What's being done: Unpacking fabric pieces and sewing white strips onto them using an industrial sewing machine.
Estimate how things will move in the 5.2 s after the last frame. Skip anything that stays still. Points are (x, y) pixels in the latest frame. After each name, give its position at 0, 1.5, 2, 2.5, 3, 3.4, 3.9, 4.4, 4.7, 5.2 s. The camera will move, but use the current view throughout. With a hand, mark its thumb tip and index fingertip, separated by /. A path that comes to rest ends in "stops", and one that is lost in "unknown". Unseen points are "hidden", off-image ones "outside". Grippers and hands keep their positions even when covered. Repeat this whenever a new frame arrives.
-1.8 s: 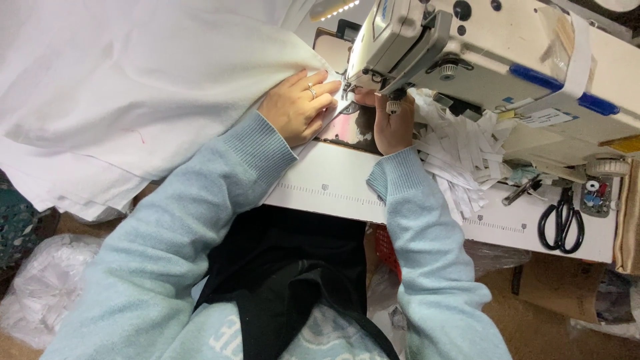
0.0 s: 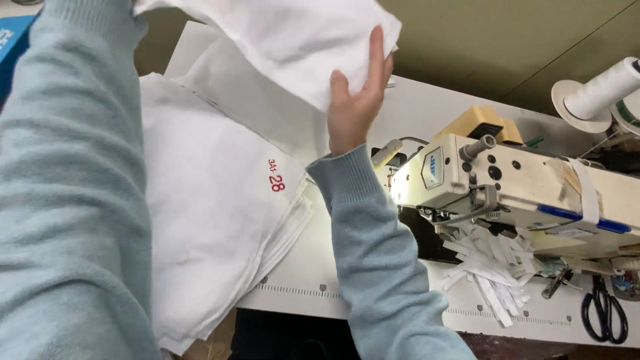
white fabric piece marked 3A1-29: (295, 40) (307, 139) (307, 139) (307, 139) (307, 139) (307, 139) hidden hidden hidden hidden
white fabric piece marked 3A1-28: (205, 195) (242, 254) (245, 227) (266, 230) (283, 257) stops
white fabric strip: hidden hidden hidden hidden (424, 253) (398, 303) (389, 308) (398, 319) (403, 320) (404, 320)
left hand: (198, 15)/(179, 5) (304, 197)/(294, 194) (366, 247)/(372, 222) (373, 249)/(377, 228) (390, 277)/(400, 258) (383, 282)/(390, 258) (391, 289)/(383, 246) (401, 298)/(362, 246) (397, 308)/(370, 255) (400, 316)/(370, 256)
right hand: (337, 79)/(377, 34) (355, 229)/(353, 225) (378, 222)/(389, 220) (421, 216)/(428, 216) (447, 253)/(441, 252) (430, 321)/(424, 319) (408, 330)/(415, 321) (400, 323)/(400, 326) (396, 312)/(400, 318) (397, 311)/(405, 311)

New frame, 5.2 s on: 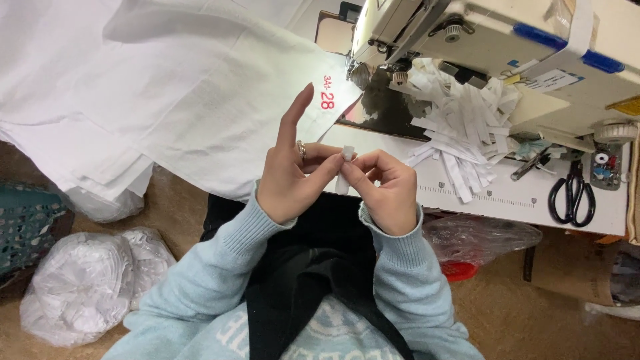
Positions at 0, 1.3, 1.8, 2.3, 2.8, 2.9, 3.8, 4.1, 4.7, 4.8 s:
white fabric piece marked 3A1-28: (205, 95) (205, 95) (200, 77) (199, 77) (188, 66) stops
white fabric strip: (345, 168) (344, 161) (355, 93) (350, 87) (348, 86) stops
left hand: (338, 159)/(304, 89) (344, 135)/(317, 94) (345, 103)/(348, 95) (346, 101)/(349, 91) (341, 91)/(345, 79) (338, 92)/(346, 79) (337, 85)/(343, 80) (342, 74)/(340, 75) (340, 77)/(337, 79) (341, 77)/(336, 80)
right hand: (342, 164)/(352, 166) (351, 142)/(348, 142) (359, 86)/(362, 81) (352, 92)/(356, 90) (351, 93)/(351, 79) (352, 92)/(351, 77) (373, 82)/(356, 76) (390, 67)/(360, 74) (384, 67)/(358, 79) (384, 68)/(360, 77)

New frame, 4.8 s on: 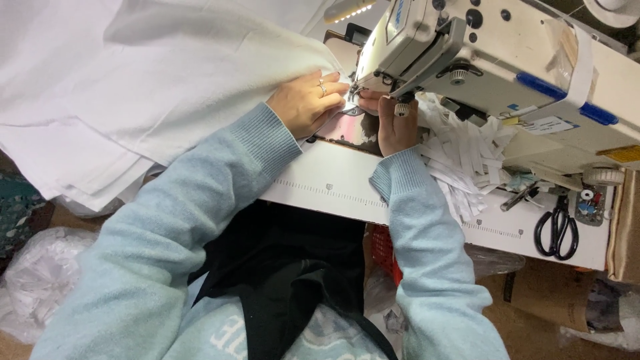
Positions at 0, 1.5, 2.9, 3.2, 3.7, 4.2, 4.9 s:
white fabric piece marked 3A1-28: (185, 75) outside outside outside stops
white fabric piece marked 3A1-27: hidden (109, 54) (109, 54) (109, 54) (86, 87) (139, 80) (206, 88)
white fabric strip: (349, 103) hidden outside outside outside hidden hidden
right hand: (386, 98)/(361, 102) outside outside outside (219, 42)/(220, 41) (350, 124)/(356, 119) (375, 129)/(379, 121)

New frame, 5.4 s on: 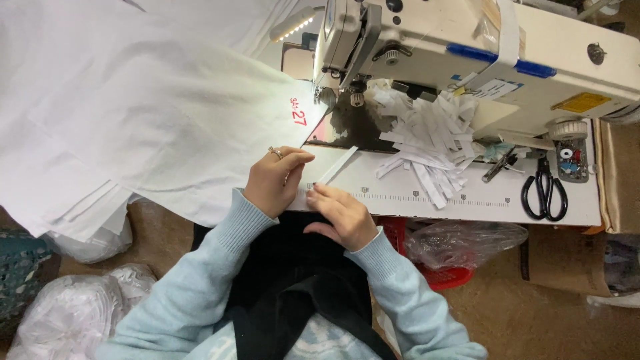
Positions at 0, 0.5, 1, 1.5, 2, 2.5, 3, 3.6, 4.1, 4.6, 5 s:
white fabric piece marked 3A1-27: (180, 120) (180, 120) (180, 120) (180, 120) (180, 120) (180, 120) (180, 120) (180, 120) (168, 112) (158, 115) (162, 114)
white fabric strip: (336, 167) (324, 204) (314, 199) (319, 186) (322, 187) (310, 203) (315, 203) (323, 174) (316, 117) stops
left hand: (303, 164)/(312, 158) (332, 192)/(324, 142) (315, 169)/(297, 142) (312, 179)/(300, 147) (315, 181)/(298, 148) (310, 185)/(296, 151) (315, 182)/(298, 147) (311, 155)/(306, 135) (309, 128)/(312, 120) stops
right hand: (306, 221)/(308, 199) (331, 179)/(342, 166) (310, 222)/(309, 218) (315, 192)/(320, 199) (317, 187)/(320, 196) (317, 185)/(321, 182) (328, 185)/(327, 176) (323, 157)/(323, 156) (319, 110)/(320, 107) (318, 120)/(321, 117) (316, 124)/(320, 120)

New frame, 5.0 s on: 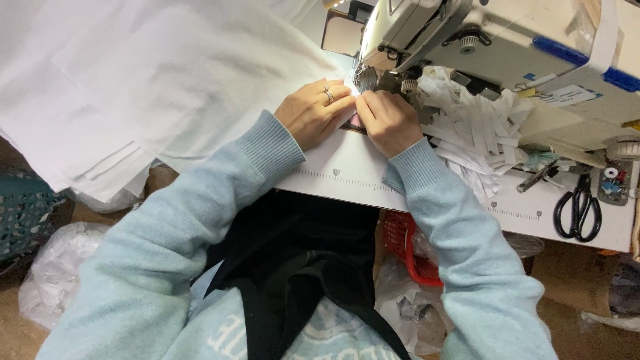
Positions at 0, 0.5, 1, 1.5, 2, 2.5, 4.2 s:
white fabric piece marked 3A1-27: (195, 75) (187, 54) (191, 59) (187, 61) (185, 59) (185, 57) outside
white fabric strip: (355, 94) (354, 92) (354, 94) (356, 91) (354, 89) (353, 87) outside
left hand: (347, 111)/(351, 101) (345, 99)/(353, 85) (347, 96)/(354, 83) (345, 93)/(349, 84) (341, 89)/(344, 82) (342, 92)/(341, 88) outside
right hand: (357, 108)/(360, 103) (362, 99)/(359, 84) (363, 99)/(358, 83) (380, 87)/(363, 82) (398, 74)/(369, 75) (386, 73)/(368, 80) outside

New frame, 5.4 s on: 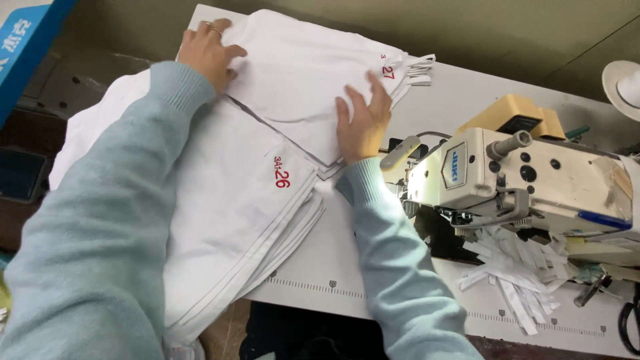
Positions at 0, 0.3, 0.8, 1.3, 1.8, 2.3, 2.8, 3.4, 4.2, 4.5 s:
white fabric piece marked 3A1-27: (300, 80) (312, 110) (312, 110) (312, 110) (312, 110) (312, 110) (312, 110) hidden hidden hidden
white fabric piece marked 3A1-26: (220, 195) (199, 209) (189, 221) (248, 227) (252, 212) (291, 223) (306, 250) (298, 268) stops
white fabric strip: hidden hidden hidden hidden hidden hidden (493, 258) (460, 321) (429, 335) (445, 324)
left hand: (241, 74)/(246, 57) (272, 161)/(278, 145) (270, 172)/(271, 153) (371, 202)/(360, 199) (394, 231)/(394, 202) (348, 298)/(345, 279) (384, 340)/(382, 327) (474, 307)/(446, 299) (442, 291)/(419, 285) (447, 311)/(427, 303)
right hand: (341, 101)/(348, 93) (295, 182)/(310, 171) (296, 194)/(302, 194) (405, 237)/(415, 243) (400, 214)/(404, 211) (499, 276)/(504, 277) (498, 256)/(499, 255) (474, 326)/(474, 319) outside/(420, 359) (445, 326)/(442, 331)

